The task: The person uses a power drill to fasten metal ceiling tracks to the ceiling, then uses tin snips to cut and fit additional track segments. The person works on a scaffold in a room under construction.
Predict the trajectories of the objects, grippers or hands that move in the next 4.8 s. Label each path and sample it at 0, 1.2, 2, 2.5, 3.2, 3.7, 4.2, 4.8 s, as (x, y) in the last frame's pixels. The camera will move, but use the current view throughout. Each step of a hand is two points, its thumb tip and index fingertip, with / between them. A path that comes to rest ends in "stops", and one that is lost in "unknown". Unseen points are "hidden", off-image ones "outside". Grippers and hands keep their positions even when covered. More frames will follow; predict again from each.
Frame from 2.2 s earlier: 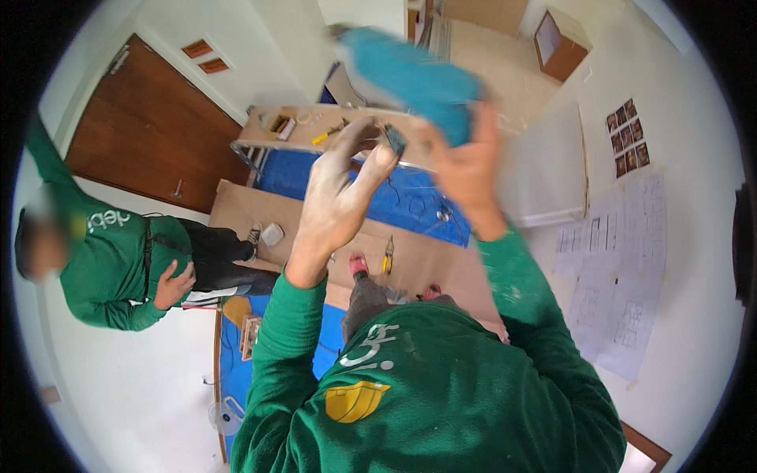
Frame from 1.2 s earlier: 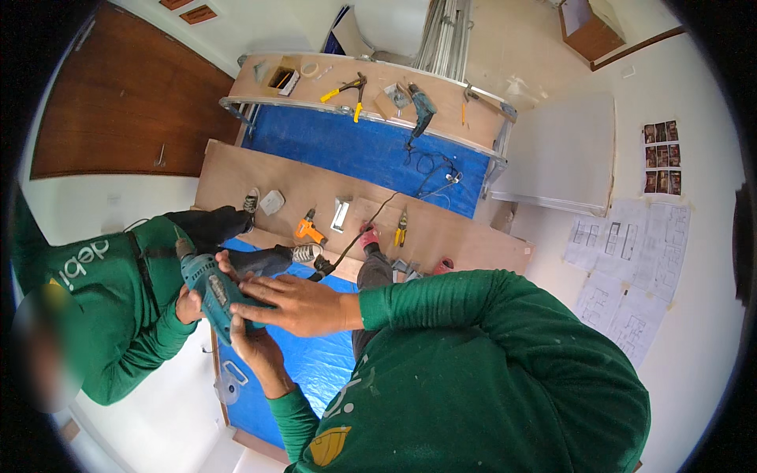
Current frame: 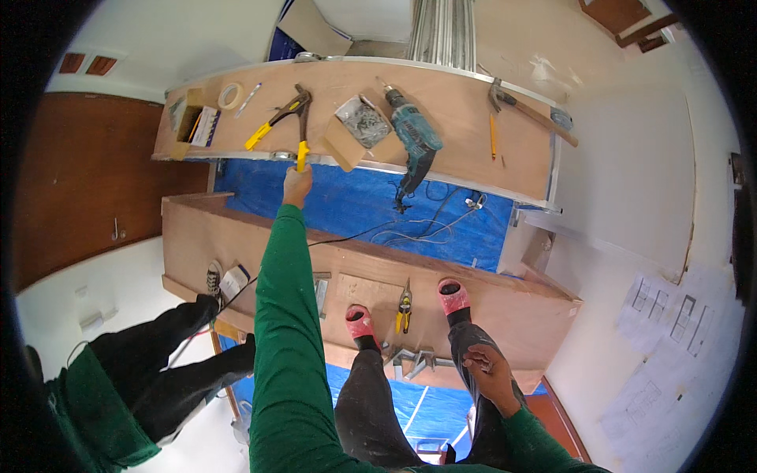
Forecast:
yellow-handled rivet gun: (293, 115) (338, 135) (548, 282) (568, 282) (550, 298) (582, 362) hidden hidden
small bunch of metal rivets: hidden hidden hidden hidden hidden (358, 134) (599, 466) hidden
left hand: (305, 162)/(297, 169) (355, 239)/(344, 235) (373, 125)/(366, 123) (369, 120)/(365, 114) (351, 109)/(342, 108) (349, 128)/(353, 125) (631, 440)/(627, 446) unknown
right hand: (468, 360)/(469, 349) (398, 212)/(409, 183) (531, 301)/(529, 285) (540, 299)/(540, 283) (515, 312)/(515, 300) (550, 354)/(551, 333) outside unknown

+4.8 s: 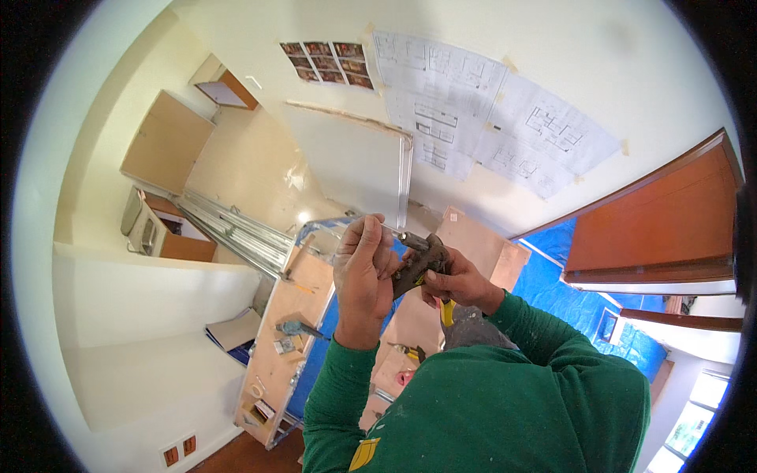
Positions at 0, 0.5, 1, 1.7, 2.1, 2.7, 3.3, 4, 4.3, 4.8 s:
yellow-handled rivet gun: (420, 266) (419, 267) (396, 327) (373, 369) (368, 374) (350, 393) hidden hidden hidden hidden
single metal rivet: (390, 231) (398, 237) (354, 332) (315, 418) (312, 433) (287, 430) hidden hidden hidden hidden
left hand: (368, 221)/(380, 219) (370, 231)/(375, 228) (323, 333)/(327, 316) (277, 435)/(280, 405) (277, 453)/(271, 423) (281, 445)/(272, 394) unknown
right hand: (429, 277)/(407, 261) (437, 280)/(406, 256) (412, 338)/(379, 319) (392, 380)/(351, 365) (383, 386)/(349, 372) (373, 401)/(327, 372) unknown

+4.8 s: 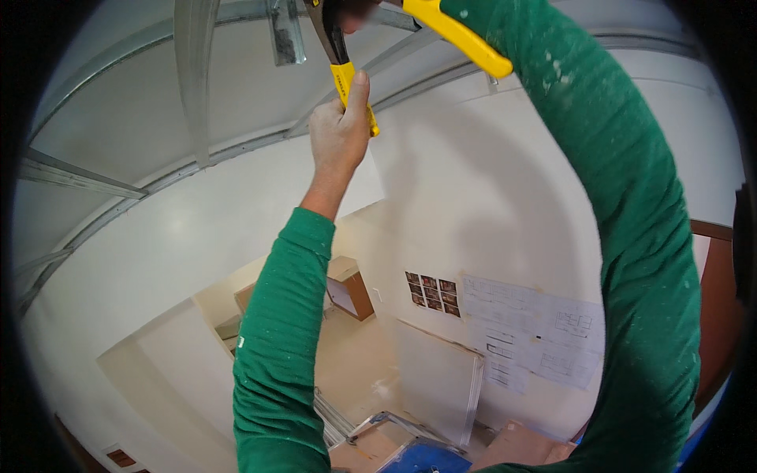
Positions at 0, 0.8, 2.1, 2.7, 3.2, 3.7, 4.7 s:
yellow-handled rivet gun: (343, 26) (336, 38) (349, 43) (363, 42) (370, 30) (352, 34) (346, 43)
left hand: (348, 83)/(354, 129) (361, 62)/(374, 109) (374, 52)/(379, 89) (242, 32)/(247, 39) (246, 25)/(250, 33) (252, 20)/(249, 30) (266, 18)/(259, 28)
right hand: outside/(305, 14) outside outside outside outside outside outside

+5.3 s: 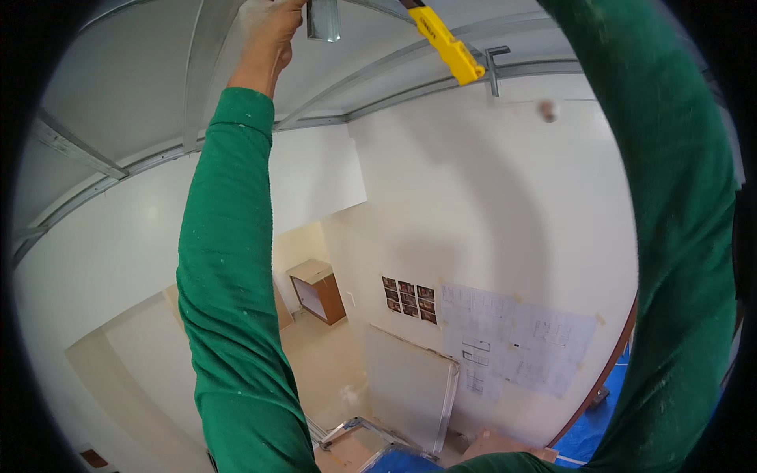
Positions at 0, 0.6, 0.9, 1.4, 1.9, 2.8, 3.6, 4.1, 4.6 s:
yellow-handled rivet gun: (420, 12) (435, 14) (388, 18) (372, 21) (391, 23) (359, 23) (389, 25) (371, 22) (383, 30)
left hand: outside outside outside/(286, 7) (401, 25)/(400, 55) (378, 26)/(390, 54) (338, 29)/(365, 56) (353, 17)/(390, 37) (356, 17)/(386, 42) (346, 27)/(379, 44)
right hand: outside outside outside outside outside/(365, 27) outside/(399, 8) outside/(339, 14) outside (321, 1)/(336, 17)

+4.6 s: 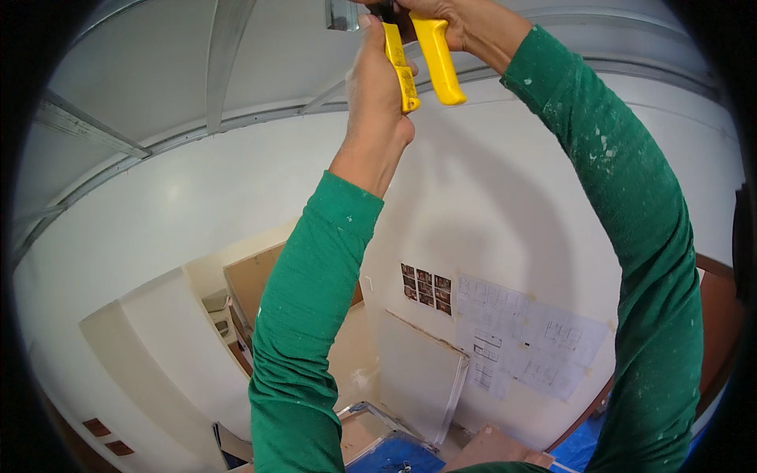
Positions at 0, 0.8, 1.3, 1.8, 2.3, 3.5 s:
yellow-handled rivet gun: (405, 21) (427, 6) (407, 37) (409, 28) (443, 28) (372, 424)
left hand: (366, 19)/(401, 35) (397, 5)/(437, 23) (378, 36)/(388, 64) (373, 24)/(427, 43) (426, 64)/(402, 110) (303, 418)/(307, 413)
right hand: outside/(357, 9) outside (369, 3)/(373, 32) (367, 1)/outside (442, 17)/(417, 39) (371, 430)/(375, 433)

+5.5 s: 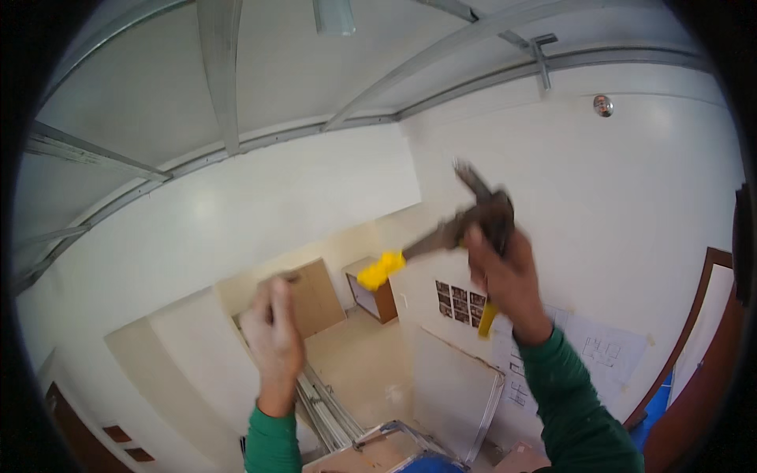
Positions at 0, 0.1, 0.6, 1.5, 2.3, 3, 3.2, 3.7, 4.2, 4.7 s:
yellow-handled rivet gun: (473, 222) (475, 199) (397, 9) (423, 3) (423, 11) (416, 25) (378, 17) (419, 19) (388, 6) (411, 21)
left hand: (283, 286)/(290, 284) (271, 261)/(283, 263) (304, 33)/(306, 71) (418, 48)/(419, 76) (399, 19)/(438, 37) (381, 30)/(419, 42) (364, 42)/(400, 65) (377, 18)/(422, 32) (365, 35)/(404, 59) (372, 18)/(422, 35)
right hand: (464, 264)/(461, 263) (465, 209)/(462, 208) (376, 4)/(405, 10) outside outside/(406, 14) outside/(383, 24) outside/(423, 11) (342, 0)/(370, 12) outside outside/(375, 6)

